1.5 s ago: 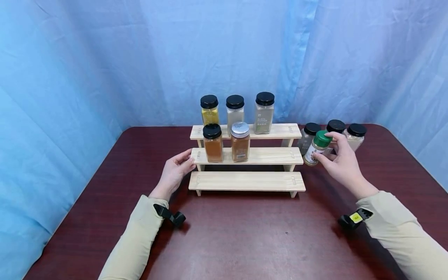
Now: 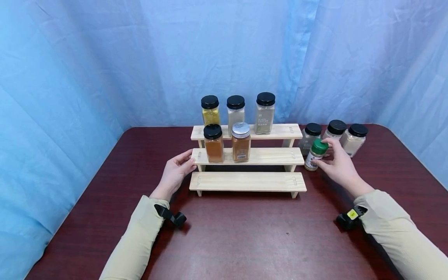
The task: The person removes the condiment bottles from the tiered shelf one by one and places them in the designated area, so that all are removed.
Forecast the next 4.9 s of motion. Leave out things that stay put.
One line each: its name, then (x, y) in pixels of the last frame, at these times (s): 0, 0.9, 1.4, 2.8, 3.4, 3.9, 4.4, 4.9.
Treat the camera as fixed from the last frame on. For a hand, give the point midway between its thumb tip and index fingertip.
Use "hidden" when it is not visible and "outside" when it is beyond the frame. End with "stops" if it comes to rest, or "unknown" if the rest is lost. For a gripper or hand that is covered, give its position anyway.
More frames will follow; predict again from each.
right hand: (320, 150) (331, 144) (338, 142) (285, 140) (262, 137) (248, 136) (242, 138) (241, 138)

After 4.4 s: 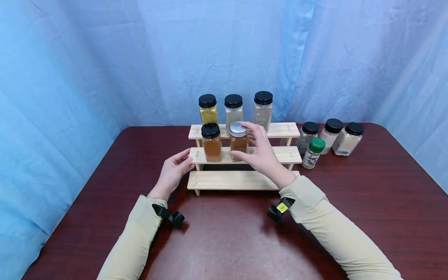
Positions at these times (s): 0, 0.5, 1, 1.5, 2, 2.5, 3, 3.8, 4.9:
silver-lidded jar of brown spice: (239, 142) (238, 142) (239, 142) (241, 142) (252, 146) (277, 151) (313, 149) (348, 144) (337, 153)
right hand: (240, 137) (239, 137) (239, 137) (242, 138) (255, 142) (280, 148) (318, 146) (354, 138) (341, 148)

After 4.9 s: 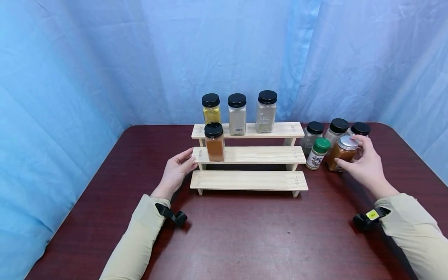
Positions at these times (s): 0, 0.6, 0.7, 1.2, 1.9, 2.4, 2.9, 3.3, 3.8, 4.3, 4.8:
right hand: (347, 148) (346, 148) (345, 148) (345, 147) (360, 142) (329, 153) (287, 154) (259, 152) (236, 143) (224, 138) (219, 138)

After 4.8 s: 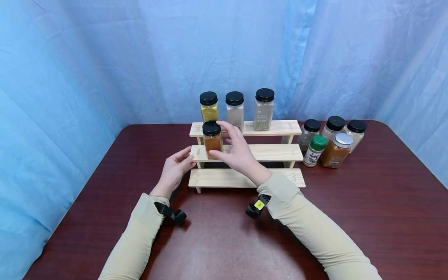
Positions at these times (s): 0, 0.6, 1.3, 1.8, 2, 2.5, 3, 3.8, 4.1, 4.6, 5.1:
black-lidded jar of orange-brown spice: (213, 140) (213, 141) (213, 141) (219, 141) (223, 141) (236, 149) (257, 158) (314, 162) (340, 161) (371, 156) (368, 153)
right hand: (217, 137) (217, 136) (218, 136) (224, 136) (228, 137) (242, 144) (263, 153) (322, 158) (349, 158) (381, 151) (378, 147)

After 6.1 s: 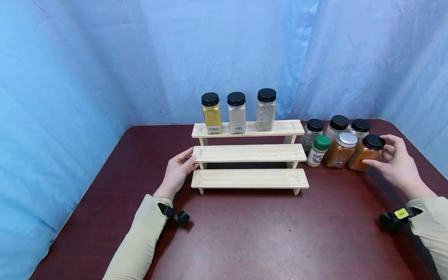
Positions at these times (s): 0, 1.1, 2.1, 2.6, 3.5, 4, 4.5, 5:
right hand: (372, 146) (402, 138) (368, 137) (327, 131) (279, 109) (271, 107) (267, 106) (266, 106)

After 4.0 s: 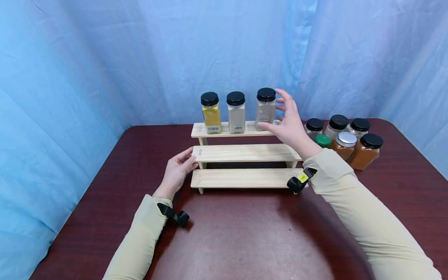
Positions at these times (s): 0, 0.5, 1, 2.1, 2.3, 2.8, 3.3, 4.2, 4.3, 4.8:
black-lidded jar of grey powder with white lettering: (265, 110) (265, 109) (264, 110) (268, 111) (271, 111) (281, 116) (281, 135) (301, 158) (306, 160) (327, 171)
right hand: (270, 106) (267, 106) (266, 106) (271, 107) (274, 107) (285, 111) (287, 131) (308, 155) (313, 156) (332, 168)

